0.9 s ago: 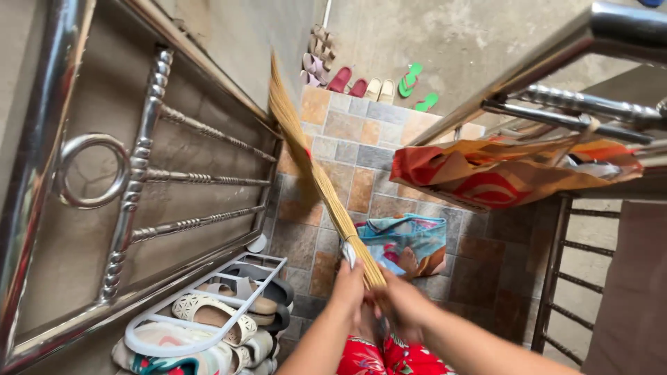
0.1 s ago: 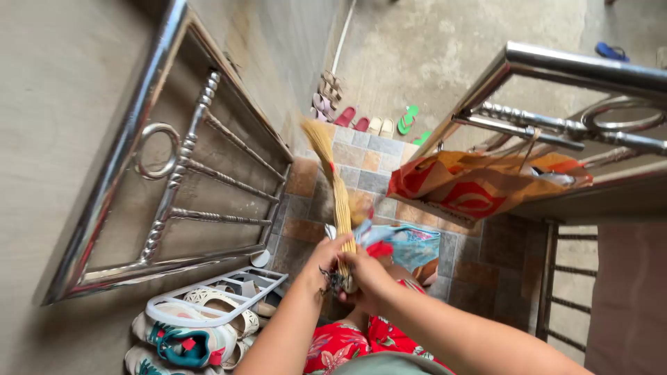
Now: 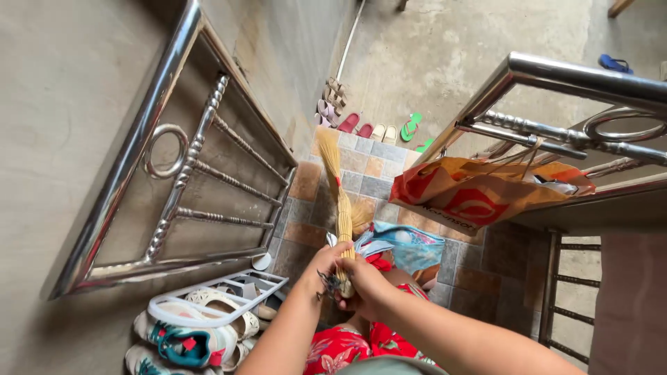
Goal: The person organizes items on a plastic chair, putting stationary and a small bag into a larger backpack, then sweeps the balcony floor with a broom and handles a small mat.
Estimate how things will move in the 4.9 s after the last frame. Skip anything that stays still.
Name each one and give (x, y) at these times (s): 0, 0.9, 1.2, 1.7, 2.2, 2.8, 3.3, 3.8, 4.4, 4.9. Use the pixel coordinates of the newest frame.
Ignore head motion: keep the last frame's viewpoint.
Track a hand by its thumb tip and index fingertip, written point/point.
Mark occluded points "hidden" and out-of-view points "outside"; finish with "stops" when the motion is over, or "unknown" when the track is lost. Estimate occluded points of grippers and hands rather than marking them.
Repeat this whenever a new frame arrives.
straw broom: (341, 196) (243, 351) (259, 354) (366, 307) (480, 246) (519, 239) (473, 221) (451, 237) (392, 280) (315, 285)
stainless steel gate: (203, 172) (90, 330) (86, 338) (283, 231) (470, 138) (508, 92) (539, 78) (498, 115) (343, 94) (343, 94)
bunch of light blue and red cloths: (365, 250) outside outside (424, 332) (539, 257) (577, 257) (520, 197) (490, 216) (483, 347) outside
left hand: (348, 239)/(352, 248) outside outside (395, 313)/(397, 328) (503, 241)/(514, 248) (539, 244)/(548, 251) (480, 198)/(494, 197) (448, 220)/(462, 220) (458, 357)/(446, 338) outside
right hand: (341, 258)/(337, 254) outside outside (317, 345)/(288, 324) (565, 131)/(559, 86) (630, 53)/(608, 14) (641, 32)/outside (610, 63)/(617, 13) (402, 279)/(407, 282) outside/(342, 374)

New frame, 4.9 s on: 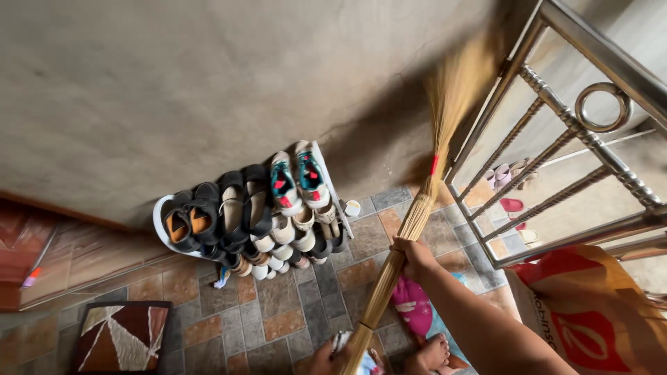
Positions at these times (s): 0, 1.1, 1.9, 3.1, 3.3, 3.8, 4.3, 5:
straw broom: (425, 198) (380, 114) (364, 108) (361, 136) (361, 136) hidden hidden hidden
bunch of light blue and red cloths: (360, 357) (379, 134) (359, 115) (343, 196) (297, 234) outside outside outside
left hand: (341, 367)/(336, 354) (362, 119)/(363, 124) (344, 107)/(345, 116) (329, 183)/(329, 186) (281, 228)/(277, 226) outside outside outside
right hand: (397, 239)/(398, 241) (402, 101)/(404, 100) (380, 92)/(377, 96) (343, 187)/(339, 184) (294, 227)/(288, 222) outside outside outside

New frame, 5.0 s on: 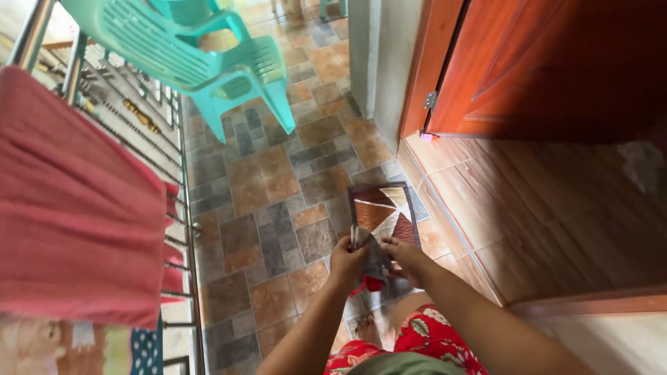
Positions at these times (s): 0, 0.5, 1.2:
bunch of light blue and red cloths: (372, 262) (381, 217) (408, 156)
left hand: (366, 245)/(365, 239) (376, 206)/(376, 200) (384, 153)/(391, 148)
right hand: (383, 247)/(380, 240) (399, 206)/(397, 203) (445, 139)/(436, 140)

